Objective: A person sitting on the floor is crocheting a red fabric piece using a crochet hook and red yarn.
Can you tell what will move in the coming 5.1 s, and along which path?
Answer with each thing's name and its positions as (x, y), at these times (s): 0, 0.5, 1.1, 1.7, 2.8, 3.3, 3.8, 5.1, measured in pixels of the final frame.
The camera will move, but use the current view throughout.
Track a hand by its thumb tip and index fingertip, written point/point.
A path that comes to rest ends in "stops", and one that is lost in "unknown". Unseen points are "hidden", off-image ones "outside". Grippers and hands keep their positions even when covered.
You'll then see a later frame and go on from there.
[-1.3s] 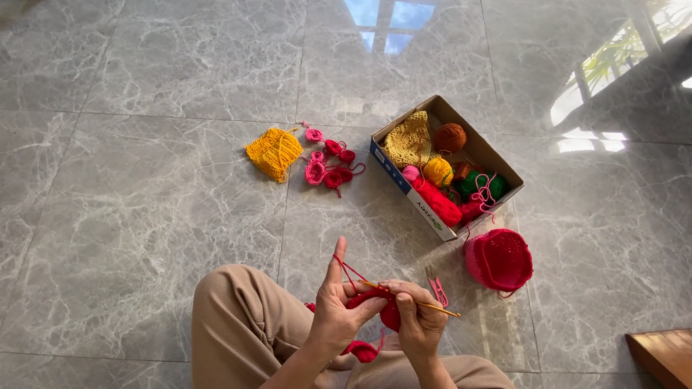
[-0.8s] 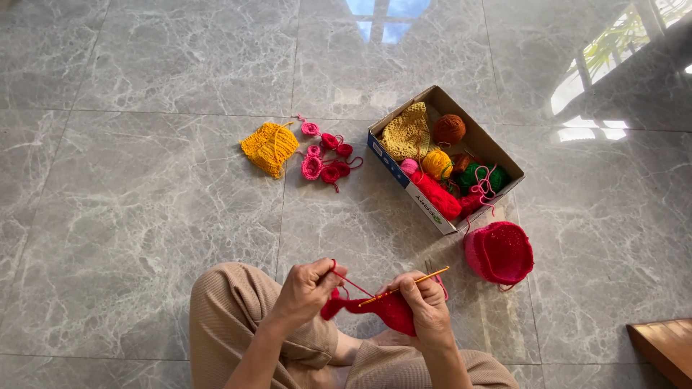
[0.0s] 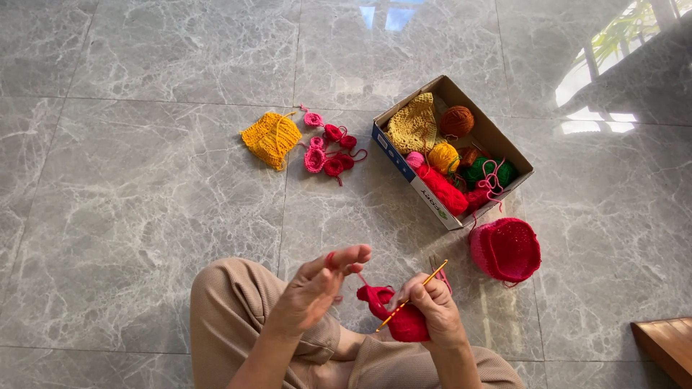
gold crochet hook: (412, 296) (418, 290) (404, 307) (435, 298) (425, 301) (435, 305) (417, 297) (429, 298)
red crocheted fabric piece with working yarn: (400, 318) (400, 313) (368, 297) (382, 310) (357, 325) (372, 315) (380, 307) (381, 313)
left hand: (332, 274)/(355, 254) (328, 275)/(355, 252) (386, 297)/(337, 238) (368, 303)/(360, 237) (349, 320)/(378, 270) (367, 314)/(366, 245) (389, 310)/(363, 246) (364, 303)/(366, 262)
right hand: (416, 287)/(407, 299) (423, 285)/(414, 293) (385, 299)/(387, 288) (429, 295)/(421, 296) (426, 301)/(411, 301) (429, 306)/(419, 299) (409, 295)/(399, 290) (420, 294)/(413, 296)

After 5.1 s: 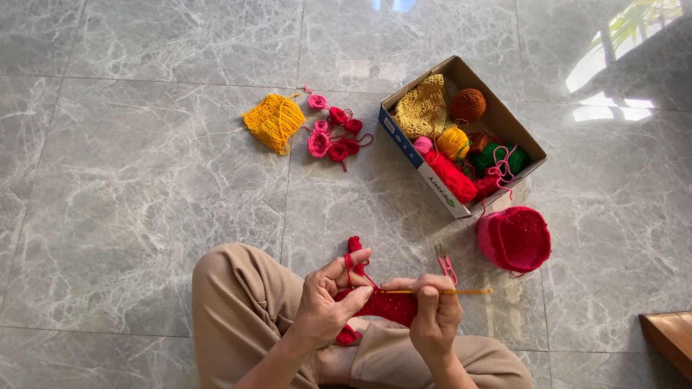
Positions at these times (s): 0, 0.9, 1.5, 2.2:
gold crochet hook: (434, 292) (418, 270) (393, 315) (422, 281)
red crocheted fabric piece with working yarn: (384, 306) (387, 309) (360, 284) (384, 296)
left hand: (368, 295)/(370, 254) (365, 306)/(377, 265) (374, 293)/(362, 239) (381, 301)/(374, 246)
right hand: (425, 288)/(418, 289) (426, 264)/(411, 271) (375, 294)/(376, 287) (421, 283)/(405, 279)

